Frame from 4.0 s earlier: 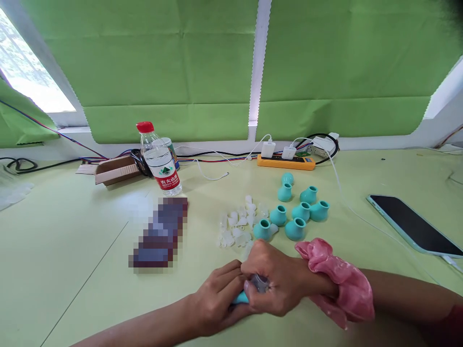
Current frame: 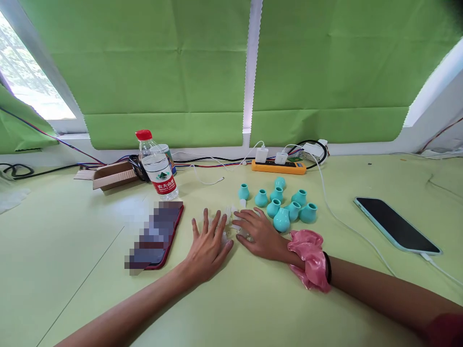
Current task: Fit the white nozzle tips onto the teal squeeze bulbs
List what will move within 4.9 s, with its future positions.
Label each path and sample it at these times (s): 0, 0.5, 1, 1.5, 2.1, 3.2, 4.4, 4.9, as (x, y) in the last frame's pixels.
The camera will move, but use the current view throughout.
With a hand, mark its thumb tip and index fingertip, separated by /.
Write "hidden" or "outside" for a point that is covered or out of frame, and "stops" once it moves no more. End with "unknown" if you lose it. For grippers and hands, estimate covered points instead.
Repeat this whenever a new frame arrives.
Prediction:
left hand: (231, 241)/(229, 216) (227, 237)/(232, 221) (230, 244)/(231, 240) (218, 254)/(219, 245) (223, 256)/(225, 241) (224, 257)/(226, 247) (223, 257)/(223, 250) (223, 258)/(224, 251)
right hand: (239, 236)/(232, 223) (243, 226)/(240, 221) (243, 226)/(237, 224) (238, 241)/(231, 232) (232, 237)/(230, 237) (228, 254)/(222, 253) (228, 256)/(225, 254) (229, 256)/(226, 256)

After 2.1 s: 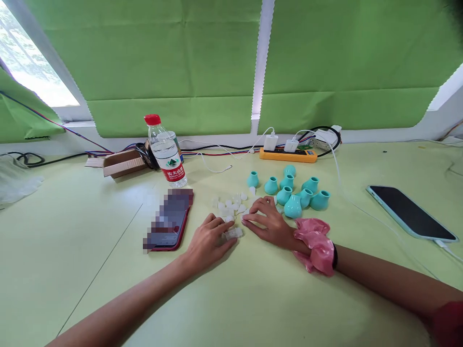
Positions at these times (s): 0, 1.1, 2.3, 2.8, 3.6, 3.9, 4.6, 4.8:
left hand: (235, 239)/(236, 226) (236, 240)/(238, 232) (235, 241)/(235, 234) (235, 241)/(236, 235) (236, 241)/(240, 237) (235, 242)/(239, 238) (235, 240)/(232, 238) (236, 239)/(234, 236)
right hand: (245, 222)/(242, 222) (240, 238)/(234, 236) (241, 239)/(238, 238) (242, 239)/(239, 239) (242, 240)/(235, 234) stops

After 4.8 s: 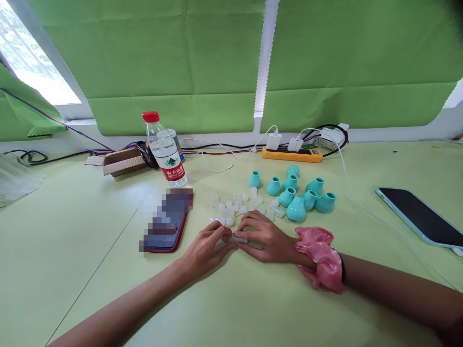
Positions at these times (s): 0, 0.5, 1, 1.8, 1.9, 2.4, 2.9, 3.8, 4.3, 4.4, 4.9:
teal squeeze bulb: (297, 210) (295, 209) (296, 215) (262, 245) (263, 250) (264, 259) (262, 274) (248, 249) stops
clear plastic connector: (239, 239) (241, 238) (241, 241) (239, 248) (240, 252) (241, 258) (256, 237) (255, 235) (255, 234) (254, 234) (251, 233)
left hand: (235, 243)/(234, 239) (235, 248)/(241, 242) (236, 246)/(242, 240) (244, 256)/(243, 245) (243, 260)/(245, 248) (251, 272)/(255, 256) (257, 228)/(261, 227) (265, 241)/(263, 244) (264, 238)/(262, 241) (264, 237)/(263, 241) (259, 234)/(260, 238)
right hand: (239, 246)/(234, 240) (285, 208)/(292, 201) (292, 222)/(287, 196) (263, 249)/(260, 244) (260, 254)/(260, 251) (250, 281)/(255, 274) (261, 230)/(259, 226) (263, 229)/(260, 221) (265, 230)/(260, 222) (264, 229)/(260, 221) (255, 227)/(262, 219)

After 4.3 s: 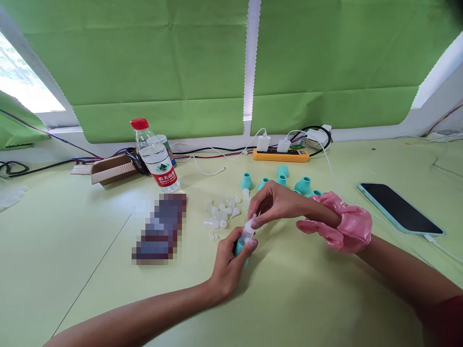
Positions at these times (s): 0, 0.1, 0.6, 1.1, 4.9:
teal squeeze bulb: (241, 249) (241, 249) (240, 250) (240, 249) (264, 175)
clear plastic connector: (247, 235) (246, 235) (243, 234) (242, 234) (266, 166)
white nozzle tip: (250, 225) (249, 225) (245, 224) (243, 224) (267, 160)
right hand: (255, 231)/(251, 223) (255, 229)/(251, 222) (246, 228)/(253, 220) (241, 228)/(249, 222) (280, 244)/(262, 249)

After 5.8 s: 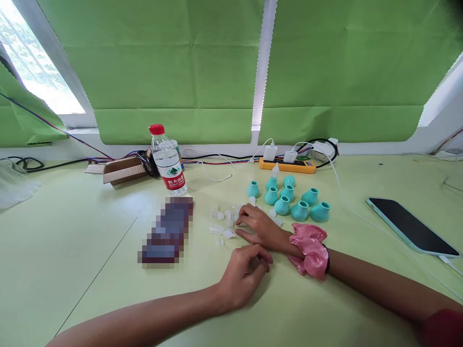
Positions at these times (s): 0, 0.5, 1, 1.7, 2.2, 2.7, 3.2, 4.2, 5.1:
clear plastic connector: hidden hidden hidden hidden (248, 210) (265, 232) (264, 237) (272, 237) (278, 256)
left hand: (264, 263)/(273, 269) (263, 259)/(271, 263) (259, 247)/(263, 252) (257, 236)/(257, 237) (260, 240)/(259, 235) (262, 241)/(262, 234) (264, 243)/(266, 235) (258, 258)/(268, 228) (259, 241)/(264, 232)
right hand: (237, 231)/(234, 227) (236, 229)/(235, 230) (240, 225)/(242, 228) (246, 223)/(238, 214) (248, 217)/(246, 211) (269, 232)/(265, 229) (267, 234)/(267, 233) (272, 227)/(271, 233) (270, 260)/(276, 246)

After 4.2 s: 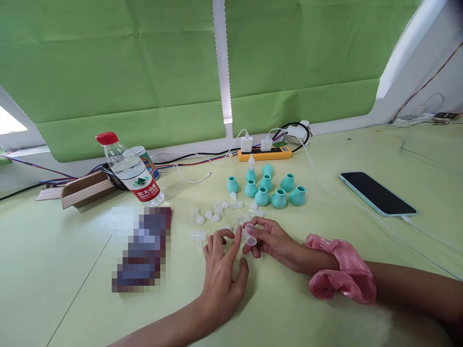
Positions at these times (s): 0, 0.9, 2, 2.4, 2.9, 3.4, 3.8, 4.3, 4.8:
teal squeeze bulb: (262, 197) (262, 197) (260, 201) (264, 227) (265, 234) (263, 238) (263, 244) (261, 252) (263, 226)
clear plastic connector: (249, 236) (254, 257) (241, 241) (241, 240) (243, 241) (243, 247) (247, 256) (242, 256) (242, 223)
white nozzle tip: hidden hidden hidden hidden hidden hidden hidden (223, 243) (227, 227)
left hand: (239, 260)/(244, 227) (235, 244)/(241, 232) (243, 247)/(242, 247) (240, 244)/(245, 252) (241, 242)/(246, 256) (244, 251)/(240, 267) (249, 260)/(247, 268) (237, 242)/(243, 237) (229, 233)/(230, 224)
right hand: (247, 227)/(248, 232) (247, 263)/(251, 247) (261, 212)/(258, 205) (260, 237)/(248, 231) (258, 238)/(250, 235) (256, 249)/(251, 244) (260, 269)/(253, 254) (252, 275)/(249, 271) (248, 238)/(245, 223)

